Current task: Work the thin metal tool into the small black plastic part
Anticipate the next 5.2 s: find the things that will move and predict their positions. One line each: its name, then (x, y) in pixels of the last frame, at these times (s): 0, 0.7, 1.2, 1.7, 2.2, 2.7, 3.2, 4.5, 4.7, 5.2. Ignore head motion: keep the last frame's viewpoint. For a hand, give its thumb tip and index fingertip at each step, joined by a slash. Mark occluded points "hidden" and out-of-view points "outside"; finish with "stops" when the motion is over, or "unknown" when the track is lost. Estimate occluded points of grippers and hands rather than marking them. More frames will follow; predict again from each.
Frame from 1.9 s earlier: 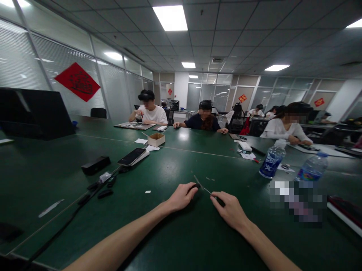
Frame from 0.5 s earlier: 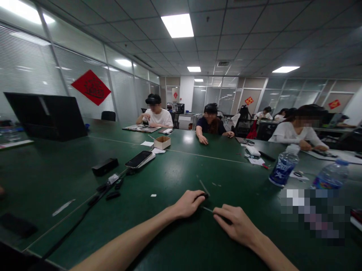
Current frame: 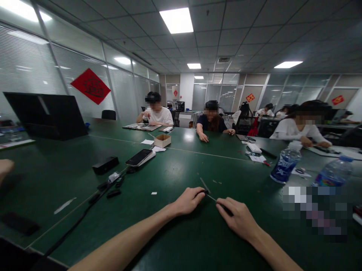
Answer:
thin metal screwdriver with dark handle: (219, 202) (221, 201) (220, 203) (222, 203) (221, 204) (220, 202) (221, 195) (224, 196) (224, 197) (222, 203)
small black plastic part: (203, 192) (203, 191) (201, 193) (204, 194) (203, 195) (202, 194) (204, 188) (208, 186) (208, 187) (206, 184)
left hand: (205, 193)/(209, 194) (205, 191)/(207, 194) (206, 195)/(208, 195) (206, 199)/(209, 197) (207, 199)/(209, 197) (207, 196)/(208, 195) (209, 191)/(209, 189) (211, 189)/(212, 187) (211, 190)/(211, 187) (210, 184)/(210, 184)
right hand: (221, 207)/(216, 203) (222, 204)/(218, 200) (223, 205)/(217, 201) (225, 207)/(220, 204) (224, 207)/(219, 204) (222, 206)/(217, 200) (224, 200)/(219, 194) (224, 202)/(223, 197) (225, 202)/(224, 197) (224, 206)/(222, 203)

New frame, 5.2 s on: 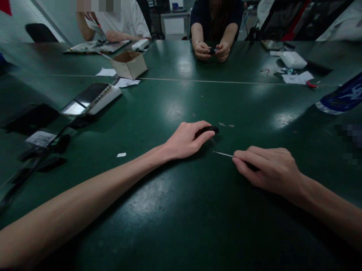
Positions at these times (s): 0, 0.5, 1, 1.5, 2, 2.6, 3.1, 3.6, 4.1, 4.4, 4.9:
thin metal screwdriver with dark handle: (235, 157) (244, 154) (245, 153) (240, 154) (242, 142) (241, 148) (242, 145) (241, 145) (241, 146) (241, 144) (238, 138)
small black plastic part: (208, 131) (227, 150) (224, 149) (223, 145) (216, 132) (210, 136) (213, 136) (215, 135) (214, 139) (215, 136) (214, 132)
left hand: (215, 132)/(215, 131) (228, 159)/(232, 150) (229, 162)/(231, 145) (228, 154)/(228, 143) (221, 139)/(226, 131) (214, 140)/(217, 136) (221, 141)/(224, 133) (222, 142)/(224, 132) (220, 145)/(222, 135) (219, 142)/(224, 133) (220, 140)/(224, 128)
right hand: (238, 163)/(234, 157) (233, 164)/(234, 147) (235, 159)/(234, 148) (235, 159)/(229, 151) (243, 149)/(237, 142) (242, 155)/(242, 152) (243, 152)/(243, 151) (242, 152)/(241, 149) (243, 153)/(242, 149) (242, 153)/(240, 145) (243, 149)/(238, 138)

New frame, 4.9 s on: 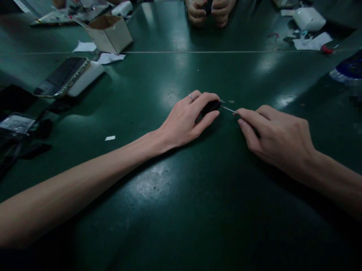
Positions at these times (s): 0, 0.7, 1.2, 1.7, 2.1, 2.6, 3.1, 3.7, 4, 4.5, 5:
thin metal screwdriver with dark handle: (238, 114) (238, 124) (237, 124) (231, 134) (239, 121) (239, 121) (239, 123) (238, 124) stops
small black plastic part: (210, 107) (209, 115) (212, 114) (205, 99) (198, 108) hidden hidden hidden hidden hidden hidden
left hand: (217, 115)/(221, 101) (220, 119)/(220, 116) (216, 114)/(222, 119) (210, 98)/(216, 100) (201, 106)/(209, 110) (213, 140)/(199, 135) (79, 169)/(68, 172) (14, 175)/(15, 174) (19, 168)/(19, 165) (33, 113)/(34, 111) (70, 111)/(62, 108)
right hand: (243, 124)/(238, 114) (239, 128)/(237, 125) (238, 130)/(237, 127) (234, 140)/(233, 136) (240, 126)/(236, 126) (241, 127)/(237, 127) (242, 129)/(236, 128) (242, 130)/(235, 128) (241, 131)/(234, 128) (238, 130)/(234, 127) (237, 131)/(233, 127)

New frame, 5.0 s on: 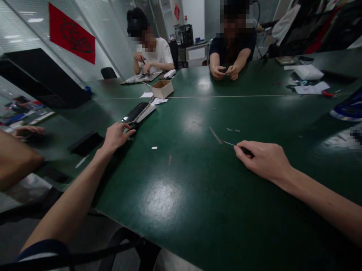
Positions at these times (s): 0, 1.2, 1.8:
left hand: (135, 131)/(130, 129) (132, 132)/(127, 131) (124, 132)/(122, 127)

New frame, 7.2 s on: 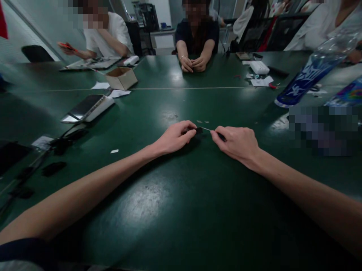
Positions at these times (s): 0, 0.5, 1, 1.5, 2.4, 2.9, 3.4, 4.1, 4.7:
thin metal screwdriver with dark handle: (214, 132) (212, 133) (212, 132) (211, 135) (211, 138) (210, 139) (209, 139) (210, 140) (207, 139)
small black plastic part: (195, 130) (192, 128) (191, 129) (193, 135) (191, 137) (189, 138) (188, 140) (189, 144) (188, 140)
left hand: (197, 131)/(199, 132) (196, 128)/(200, 125) (197, 134)/(202, 124) (200, 141)/(201, 127) (199, 141)/(201, 128) (200, 143)/(200, 134) (199, 142)/(200, 133) (201, 142)/(194, 139) (200, 139)/(193, 136)
right hand: (214, 133)/(218, 136) (213, 135)/(217, 138) (213, 135)/(216, 137) (212, 138)/(217, 139) (212, 140)/(214, 141) (211, 141)/(212, 140) (210, 143)/(212, 141) (212, 145)/(211, 143) (208, 142)/(213, 143)

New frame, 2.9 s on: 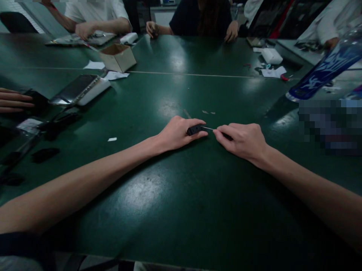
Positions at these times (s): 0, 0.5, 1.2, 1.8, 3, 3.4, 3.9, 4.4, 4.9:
thin metal screwdriver with dark handle: (217, 131) (216, 132) (216, 133) (214, 131) (206, 149) (216, 132) (215, 133) (215, 136) (210, 136)
small black plastic part: (195, 129) (193, 132) (194, 135) (193, 132) (194, 132) (194, 132) (194, 135) (193, 138) (187, 136)
left hand: (207, 135)/(206, 126) (206, 134)/(207, 124) (207, 134)/(199, 130) (206, 131)/(198, 128) (207, 131)/(199, 127) (205, 130)/(198, 127) (207, 134)/(198, 130) (209, 137)/(198, 134) (206, 136)/(203, 134)
right hand: (219, 134)/(219, 133) (218, 135)/(218, 134) (219, 138)/(218, 135) (216, 134)/(219, 136) (210, 153)/(209, 150) (217, 135)/(218, 135) (216, 139)/(216, 136) (217, 141)/(216, 137) (213, 140)/(211, 137)

